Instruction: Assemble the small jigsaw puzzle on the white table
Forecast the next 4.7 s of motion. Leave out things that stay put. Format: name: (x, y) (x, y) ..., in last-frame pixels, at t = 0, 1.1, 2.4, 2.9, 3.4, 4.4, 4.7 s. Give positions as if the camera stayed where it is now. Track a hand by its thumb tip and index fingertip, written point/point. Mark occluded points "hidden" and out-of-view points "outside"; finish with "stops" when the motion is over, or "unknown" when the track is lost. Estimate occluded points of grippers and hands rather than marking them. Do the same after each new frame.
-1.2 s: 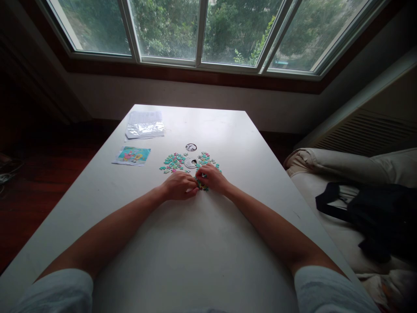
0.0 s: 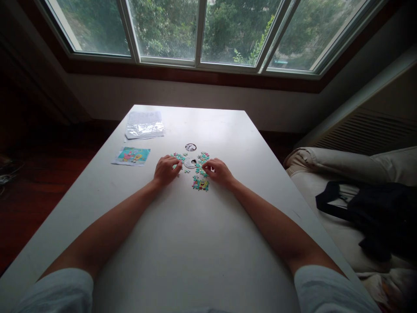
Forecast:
left hand: (182, 162)/(181, 169) (183, 167)/(184, 168) (186, 173)/(188, 171) stops
right hand: (205, 169)/(203, 171) (199, 182)/(200, 178) (194, 190)/(192, 181) stops

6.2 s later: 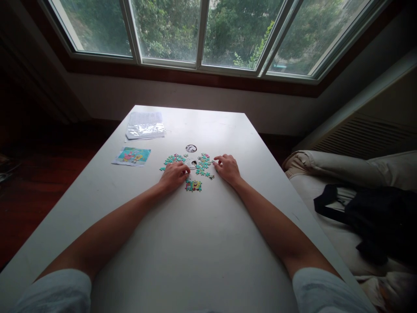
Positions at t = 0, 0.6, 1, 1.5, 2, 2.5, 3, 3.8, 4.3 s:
small colorful jigsaw piece: (214, 162) (213, 164) (212, 164) (203, 168) (194, 181) (188, 185) (187, 187) stops
right hand: (214, 163)/(214, 160) (213, 165)/(213, 163) (213, 165)/(213, 162) (204, 170)/(204, 169) (195, 183)/(193, 183) (192, 187)/(188, 186) (189, 192)/(189, 190) (188, 191)/(188, 189) (188, 196)/(187, 192)

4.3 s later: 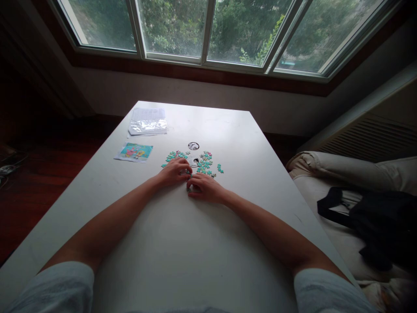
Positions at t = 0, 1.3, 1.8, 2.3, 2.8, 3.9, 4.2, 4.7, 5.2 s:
small dark-patterned jigsaw piece: (214, 175) hidden (213, 176) (212, 176) (205, 180) (196, 185) stops
right hand: (190, 194)/(189, 190) (195, 179)/(195, 181) (216, 178)/(213, 175) (215, 180)/(212, 177) (209, 183)/(206, 180) (198, 188)/(197, 186) (198, 187)/(196, 185) (210, 168)/(206, 168) (209, 170)/(205, 168)

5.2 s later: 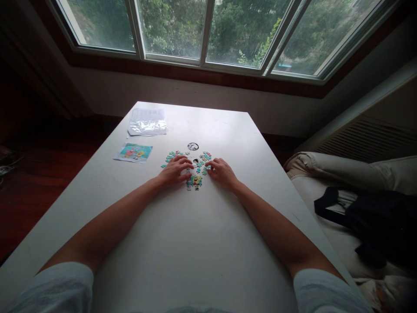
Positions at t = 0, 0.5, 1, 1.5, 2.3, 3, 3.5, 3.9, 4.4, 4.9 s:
small turquoise jigsaw piece: hidden hidden hidden (210, 172) (209, 171) (204, 172) (197, 174) stops
left hand: (191, 174)/(195, 170) (190, 174)/(202, 164) (189, 175)/(202, 165) (183, 169)/(191, 169) (184, 169)/(188, 172) (188, 174)/(190, 169) (192, 178)/(192, 173) stops
right hand: (209, 170)/(205, 168) (208, 172)/(205, 169) (211, 170)/(207, 169) (211, 172)/(210, 171) (212, 174)/(208, 173) (206, 174)/(205, 173) (201, 174)/(198, 175) (199, 175)/(198, 175) stops

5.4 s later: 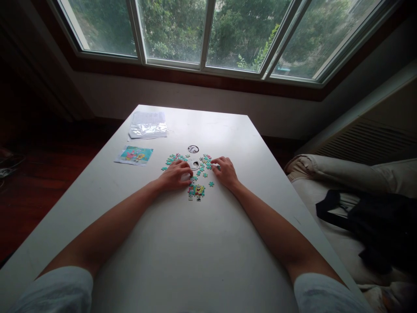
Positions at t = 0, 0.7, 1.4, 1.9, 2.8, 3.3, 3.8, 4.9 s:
small multicolored jigsaw piece: hidden hidden hidden (209, 165) (210, 165) (206, 169) (195, 193) (194, 195)
left hand: (191, 182)/(193, 177) (185, 168)/(185, 160) (185, 169)/(187, 162) (186, 170)/(187, 162) (188, 170)/(191, 166) (193, 186)/(194, 180) stops
right hand: (212, 166)/(210, 164) (209, 166)/(205, 166) (210, 166)/(207, 163) (209, 168)/(208, 166) (213, 166)/(209, 165) (209, 169)/(208, 168) (199, 192)/(197, 195) (195, 198)/(194, 195)

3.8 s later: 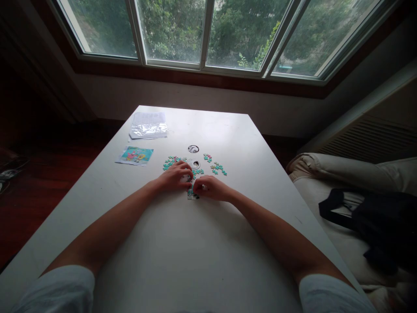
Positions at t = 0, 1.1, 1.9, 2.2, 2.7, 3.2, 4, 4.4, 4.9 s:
left hand: (192, 185)/(193, 180) (193, 185)/(193, 180) (193, 183)/(193, 179) (177, 161)/(179, 161) (176, 170)/(179, 171) (181, 171)/(184, 170) (184, 172)/(187, 169) (184, 172)/(186, 170) (179, 170)/(183, 171)
right hand: (198, 192)/(196, 194) (194, 198)/(193, 195) (195, 197)/(194, 197) (194, 199)/(195, 199) (194, 199)/(195, 200) (194, 200)/(193, 200) (201, 173)/(203, 178) (200, 176)/(202, 180) (200, 177)/(202, 181)

